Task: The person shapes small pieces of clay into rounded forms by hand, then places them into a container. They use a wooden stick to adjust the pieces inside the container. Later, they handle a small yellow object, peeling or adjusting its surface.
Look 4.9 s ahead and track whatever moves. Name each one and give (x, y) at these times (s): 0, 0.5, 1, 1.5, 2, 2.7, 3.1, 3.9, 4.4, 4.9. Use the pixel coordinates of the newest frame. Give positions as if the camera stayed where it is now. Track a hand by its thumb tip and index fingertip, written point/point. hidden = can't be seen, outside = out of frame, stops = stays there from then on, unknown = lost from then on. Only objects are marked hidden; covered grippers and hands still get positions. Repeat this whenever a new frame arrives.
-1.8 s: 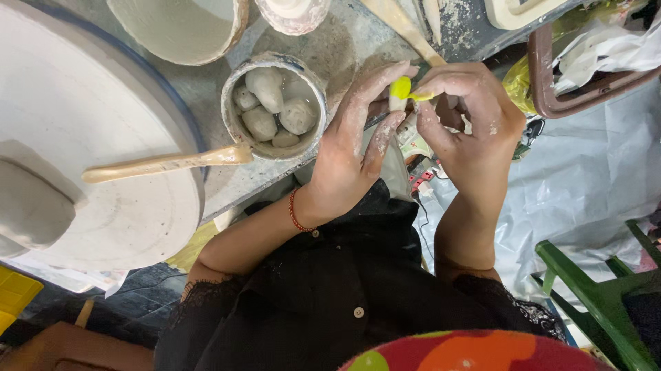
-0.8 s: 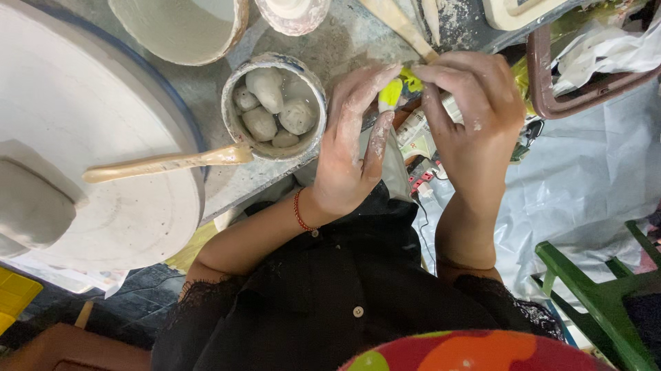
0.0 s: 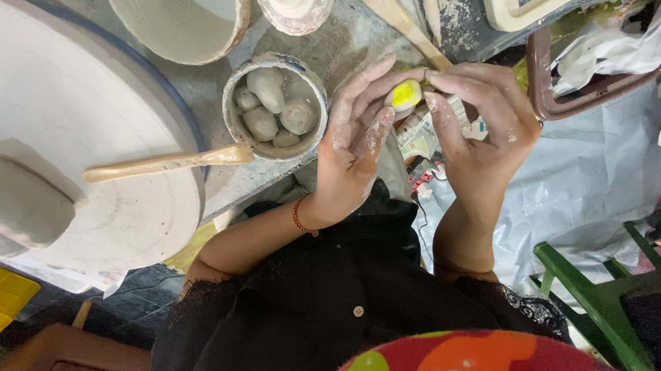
small clay piece with yellow coating: (404, 96) (399, 94) (399, 94) (399, 96) (400, 101) (401, 102) (404, 103) (410, 107) stops
small yellow peel flake: hidden hidden hidden hidden hidden (409, 101) (413, 101) (422, 97) (425, 99) (450, 87)
left hand: (392, 123)/(382, 70) (393, 119)/(379, 76) (392, 120)/(377, 74) (392, 117)/(393, 81) (395, 119)/(395, 84) (394, 115)/(384, 77) (397, 115)/(382, 66) (405, 124)/(381, 66) (407, 128)/(375, 61) (406, 130)/(364, 54)
right hand: (431, 93)/(439, 79) (412, 99)/(422, 89) (416, 94)/(427, 91) (412, 99)/(421, 95) (428, 94)/(435, 90) (413, 114)/(431, 112) (420, 105)/(434, 106) (438, 100)/(449, 96) (440, 101)/(453, 93) (466, 89)/(481, 86)

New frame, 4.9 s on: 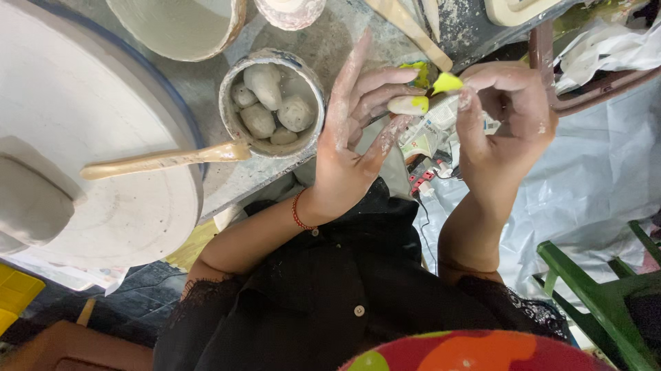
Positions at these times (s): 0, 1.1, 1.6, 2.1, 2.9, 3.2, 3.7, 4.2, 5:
small clay piece with yellow coating: (408, 105) (403, 108) (414, 119) (415, 128) (412, 125) (416, 121) (418, 135) (423, 155) (421, 149)
small yellow peel flake: (446, 83) (416, 65) stops
left hand: (403, 128)/(359, 50) (398, 134)/(358, 60) (403, 137)/(396, 79) (401, 143)/(408, 108) (405, 145)/(400, 103) (406, 141)/(408, 103) (404, 148)/(411, 120) (406, 165)/(419, 143) (409, 161)/(419, 139)
right hand: (463, 86)/(478, 82) (424, 128)/(433, 94) (426, 136)/(432, 112) (419, 144)/(428, 128) (435, 129)/(426, 120) (439, 133)/(429, 115) (443, 144)/(430, 129) (444, 158)/(444, 153) (441, 154)/(444, 141)

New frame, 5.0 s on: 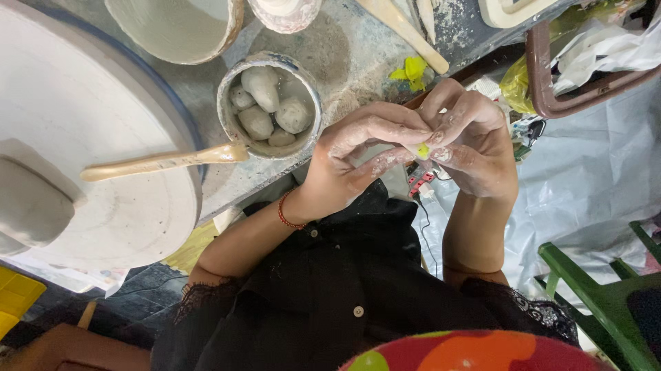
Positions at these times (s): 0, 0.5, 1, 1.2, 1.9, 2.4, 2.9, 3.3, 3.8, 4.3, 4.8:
small clay piece with yellow coating: (419, 148) (410, 127) (411, 129) (411, 128) (407, 121) (407, 121) (406, 120) (406, 121) (410, 119) stops
left hand: (407, 160)/(417, 138) (409, 145)/(394, 121) (405, 142)/(372, 144) (410, 140)/(369, 151) (406, 134)/(366, 151) (407, 131)/(365, 150) (412, 131)/(368, 143) (410, 130)/(381, 129) (410, 130)/(361, 149) (401, 132)/(369, 146) (402, 132)/(367, 151)
right hand: (439, 152)/(443, 140) (428, 140)/(424, 118) (425, 139)/(424, 118) (424, 138)/(423, 115) (422, 121)/(414, 97) (420, 114)/(411, 93) (424, 129)/(416, 103) (420, 134)/(417, 111) (421, 128)/(418, 112) (420, 120)/(423, 113) (417, 118)/(424, 108)

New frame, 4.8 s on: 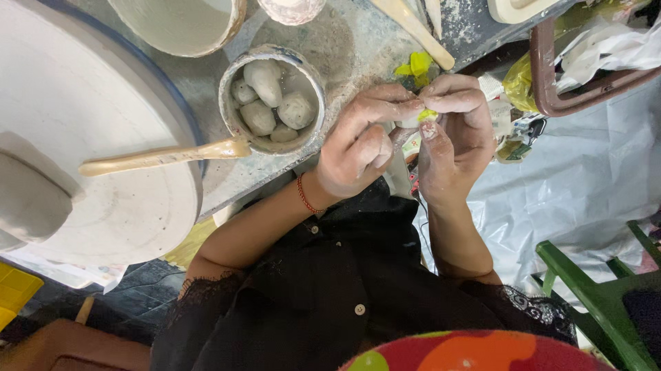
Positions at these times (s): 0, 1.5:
left hand: (406, 130)/(370, 149) (404, 135)/(383, 135)
right hand: (423, 116)/(430, 106) (435, 113)/(447, 100)

